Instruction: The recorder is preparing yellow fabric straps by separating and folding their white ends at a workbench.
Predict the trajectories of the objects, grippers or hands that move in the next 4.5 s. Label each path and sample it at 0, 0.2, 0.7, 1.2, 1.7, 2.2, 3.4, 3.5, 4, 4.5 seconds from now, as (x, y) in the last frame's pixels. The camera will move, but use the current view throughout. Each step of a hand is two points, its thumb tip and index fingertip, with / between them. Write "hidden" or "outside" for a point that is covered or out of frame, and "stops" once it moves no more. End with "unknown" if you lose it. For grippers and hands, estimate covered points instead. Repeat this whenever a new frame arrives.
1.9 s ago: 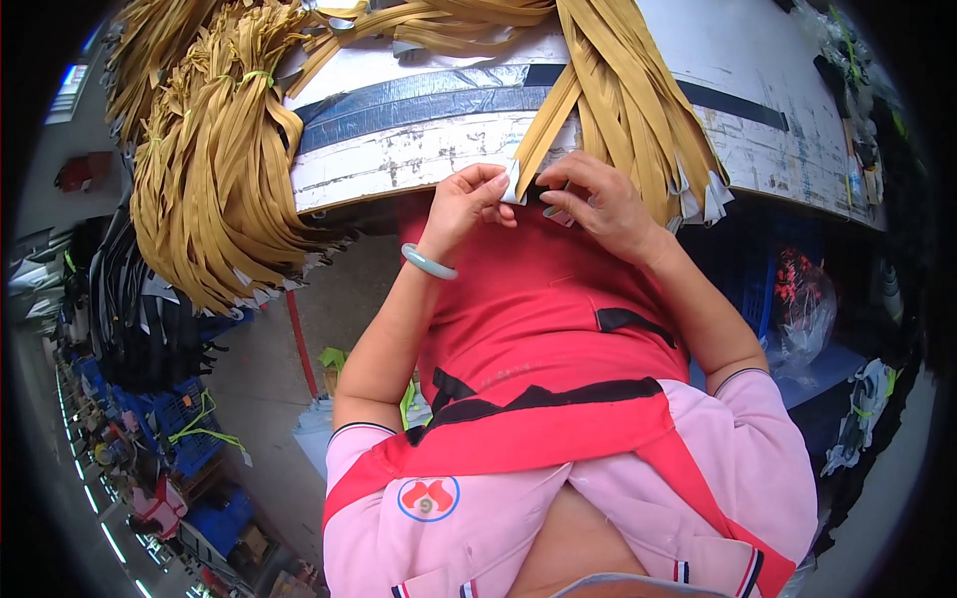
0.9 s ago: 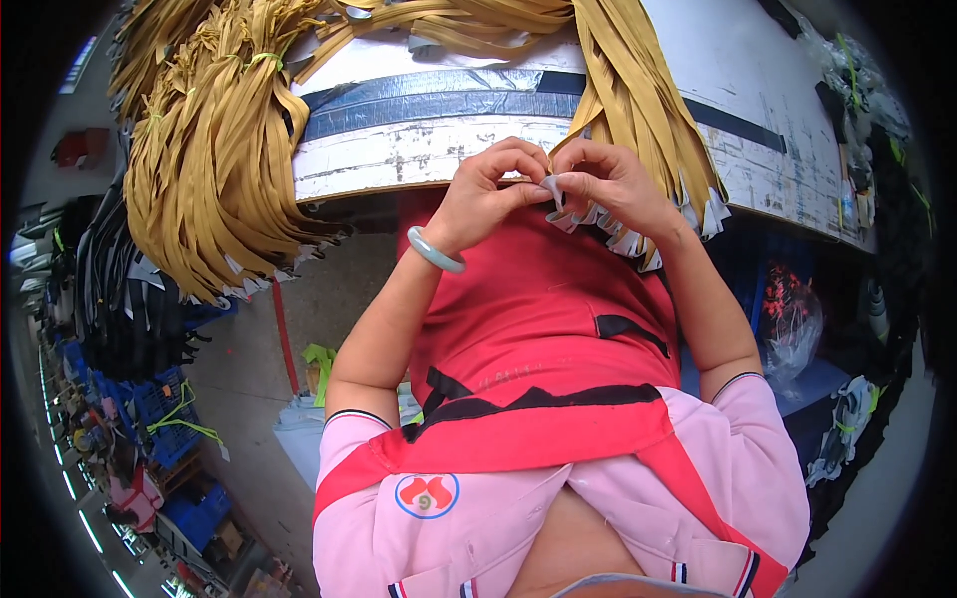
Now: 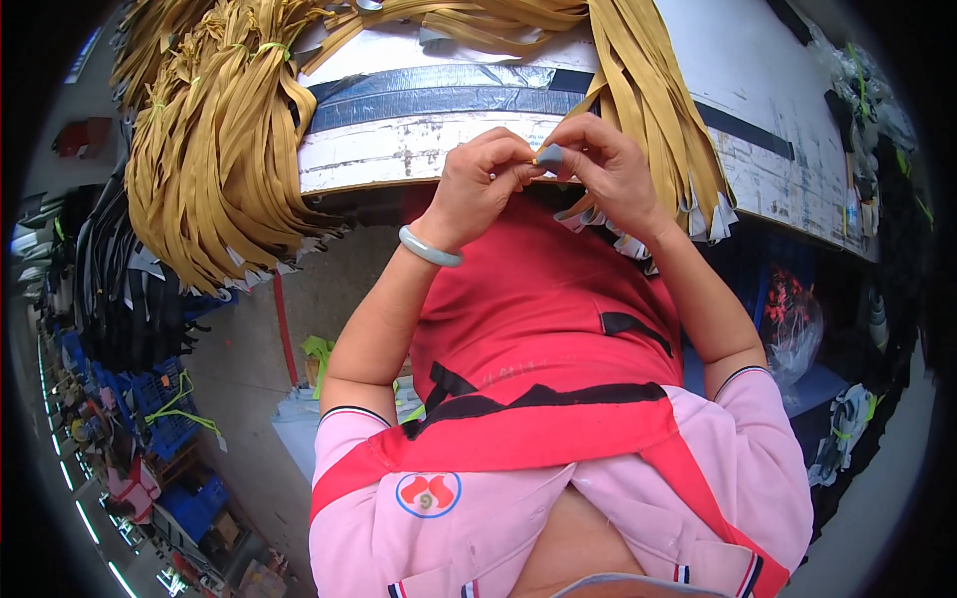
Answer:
yellow strap with white end: hidden hidden hidden (579, 206) (576, 139) (593, 135) (574, 120) (569, 124) hidden hidden
left hand: (532, 170)/(539, 162) (532, 172)/(530, 170) (464, 143)/(464, 140) (547, 215)/(544, 194) (515, 208)/(516, 183) (537, 209)/(542, 188) (532, 187)/(531, 181) (531, 181)/(525, 179) (348, 123)/(344, 111) (563, 220)/(568, 210)
right hand: (555, 151)/(554, 150) (552, 152)/(554, 160) (641, 152)/(645, 164) (591, 188)/(603, 192) (548, 205)/(546, 192) (551, 202)/(555, 201) (552, 167)/(549, 166) (562, 160)/(561, 167) (631, 154)/(636, 171) (600, 223)/(601, 216)

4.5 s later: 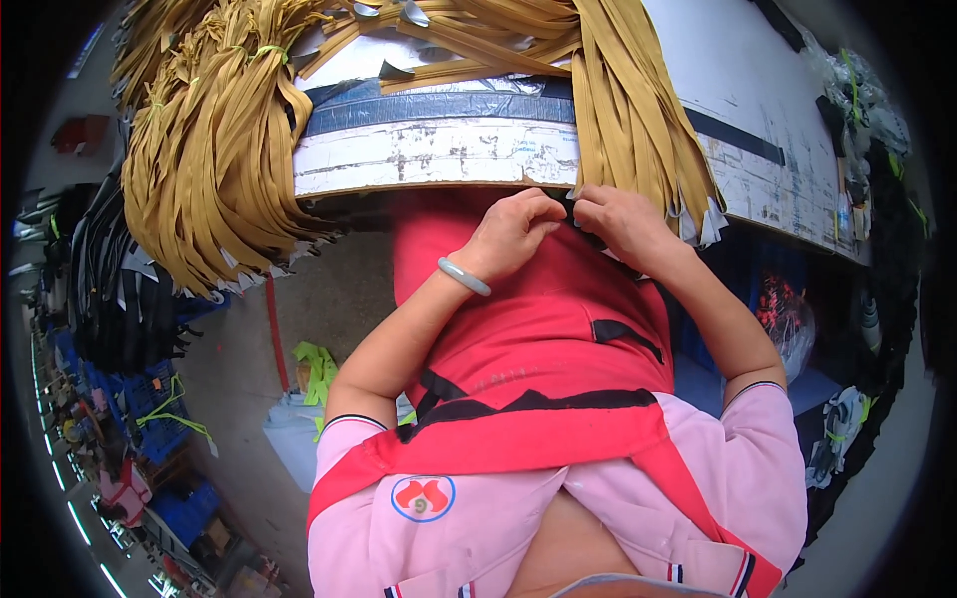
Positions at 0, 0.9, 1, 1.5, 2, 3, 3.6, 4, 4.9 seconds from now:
yellow strap with white end: (588, 142) (579, 89) (568, 94) (576, 86) (557, 94) hidden hidden hidden hidden
left hand: (554, 225)/(559, 216) (543, 177)/(542, 166) (542, 172)/(539, 162) (520, 155)/(525, 143) (539, 182)/(523, 179) (563, 176)/(568, 161) (536, 142)/(532, 145) (533, 156)/(537, 150) (518, 199)/(522, 192)
right hand: (591, 227)/(591, 221) (563, 173)/(563, 172) (560, 167)/(563, 168) (542, 145)/(542, 136) (557, 157)/(564, 164) (575, 163)/(577, 165) (549, 161)/(559, 155) (556, 146)/(559, 141) (651, 225)/(661, 227)

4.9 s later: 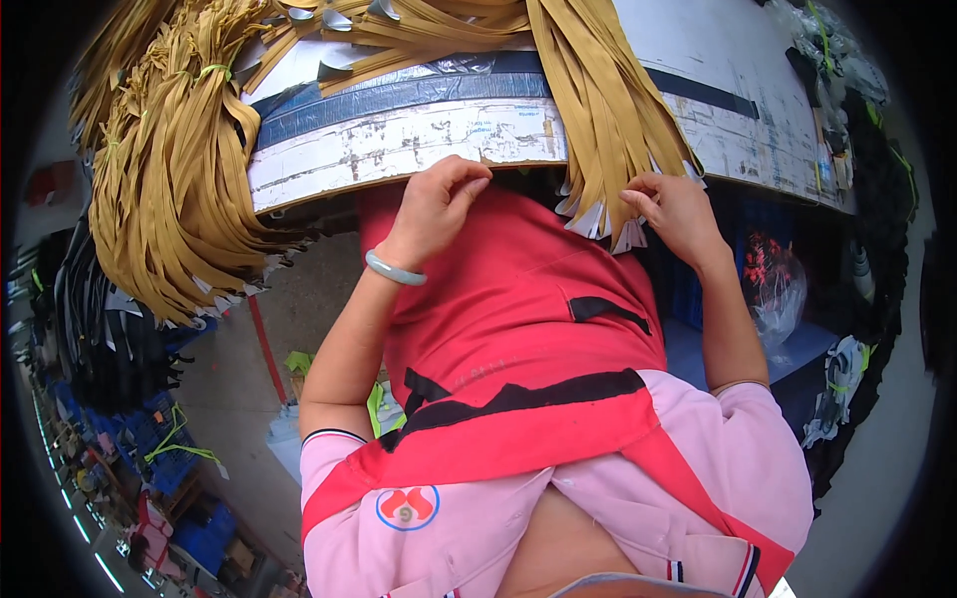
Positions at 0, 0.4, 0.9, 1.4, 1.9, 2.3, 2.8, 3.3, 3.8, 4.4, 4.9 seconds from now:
yellow strap with white end: hidden hidden hidden (524, 111) (521, 117) (497, 101) (502, 91) (510, 79) (502, 73) (514, 70) (497, 84)
left hand: (482, 183)/(485, 175) (522, 181)/(524, 182) (494, 199)/(494, 186) (516, 199)/(520, 192) (525, 214)/(511, 210) (463, 226)/(452, 209) (471, 243)/(460, 213) (465, 207)/(454, 184) (471, 208)/(470, 193) (446, 170)/(445, 172) (474, 197)/(458, 199)
right hand: (626, 195)/(636, 196) (547, 212)/(560, 206) (589, 208)/(594, 192) (534, 190)/(539, 181) (550, 208)/(554, 203) (498, 217)/(494, 207) (472, 235)/(472, 223) (475, 183)/(479, 187) (484, 201)/(490, 196) (468, 172)/(477, 164) (480, 178)/(496, 188)

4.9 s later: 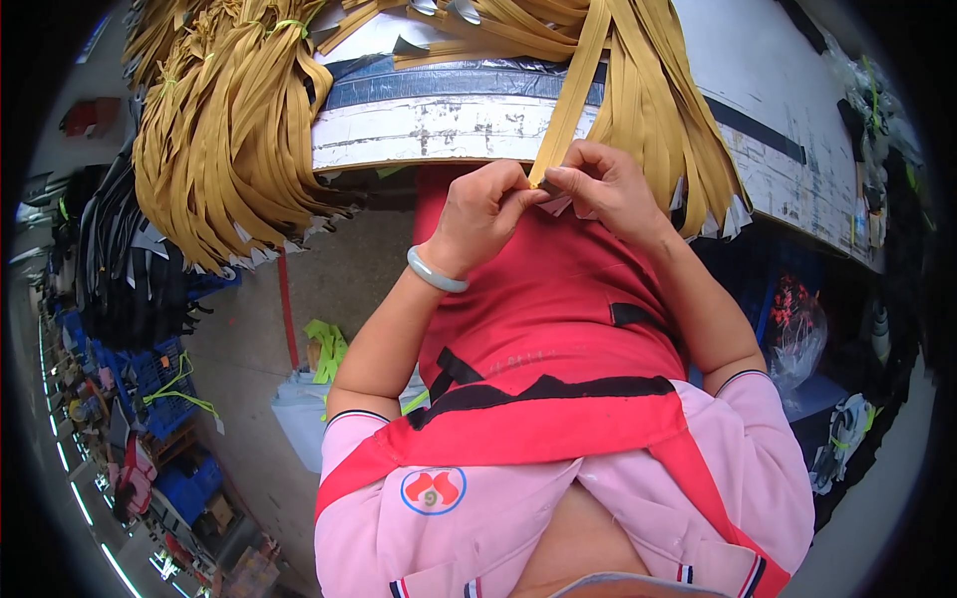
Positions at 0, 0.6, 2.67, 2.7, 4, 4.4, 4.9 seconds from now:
yellow strap with white end: hidden (587, 151) (606, 69) (608, 67) hidden hidden hidden
left hand: (538, 193)/(522, 192) (542, 207)/(535, 191) (569, 181)/(565, 161) (566, 175)/(561, 157) (491, 170)/(495, 167) (598, 208)/(590, 199) (561, 183)/(551, 174)
right hand: (547, 175)/(559, 188) (558, 219)/(561, 209) (581, 180)/(597, 171) (577, 177)/(596, 169) (620, 164)/(623, 175) (604, 166)/(614, 177) (585, 144)/(586, 141)

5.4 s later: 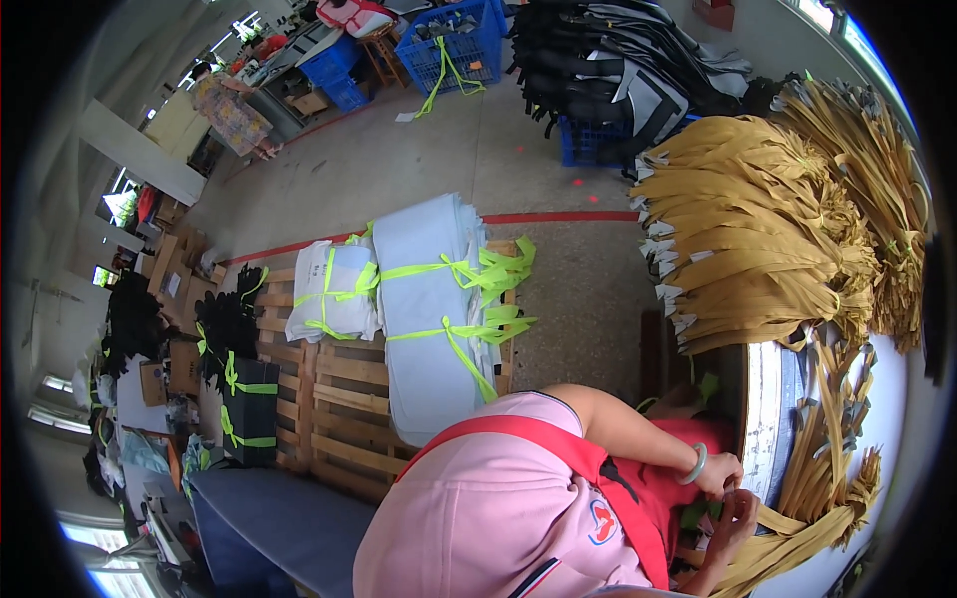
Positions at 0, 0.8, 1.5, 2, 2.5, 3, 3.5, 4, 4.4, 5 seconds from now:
yellow strap with white end: hidden hidden hidden hidden hidden hidden hidden (743, 533) (756, 530) (771, 537)
left hand: (715, 500)/(730, 490) (750, 513)/(755, 504) (750, 521)/(753, 509) (752, 502)/(763, 495) (744, 505)/(753, 502) (747, 515)/(749, 508) (826, 336)/(828, 319) (693, 524)/(699, 511) (712, 511)/(721, 506) (729, 514)/(750, 505)
right hand: (732, 498)/(736, 498) (761, 508)/(760, 511) (762, 517)/(762, 523) (764, 502)/(758, 510) (765, 509)/(760, 511) (770, 517)/(759, 524) (741, 534)/(730, 539) (715, 543)/(708, 544) (722, 517)/(726, 513) (742, 512)/(741, 516)

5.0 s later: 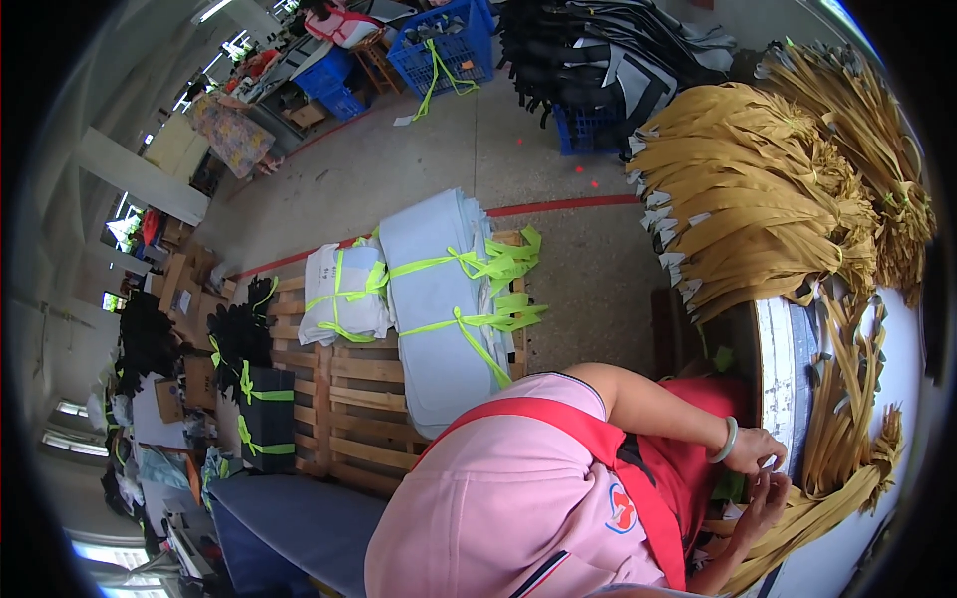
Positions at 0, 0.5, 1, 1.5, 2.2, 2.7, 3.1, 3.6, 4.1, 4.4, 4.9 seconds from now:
yellow strap with white end: (800, 498) (814, 506) (820, 498) (823, 497) (816, 496) (801, 489) (818, 455) stops
yellow strap with white end: hidden hidden hidden hidden hidden hidden hidden hidden (766, 524) (770, 516) (788, 507)
left hand: (754, 478)/(775, 467) (772, 491)/(781, 481) (776, 490)/(780, 482) (774, 475)/(777, 473) (766, 488)/(769, 482) (751, 478)/(752, 472) (800, 327)/(802, 323) (711, 498)/(710, 496) (714, 512)/(738, 507) (723, 507)/(737, 502) (726, 502)/(734, 502)
right hand: (768, 475)/(767, 479) (788, 484)/(783, 490) (783, 487)/(782, 488) (785, 478)/(787, 488) (792, 486)/(775, 497) (768, 498)/(751, 500) (775, 535)/(759, 538) (725, 548)/(718, 558) (739, 523)/(733, 514) (736, 512)/(728, 505) (744, 519)/(738, 518)

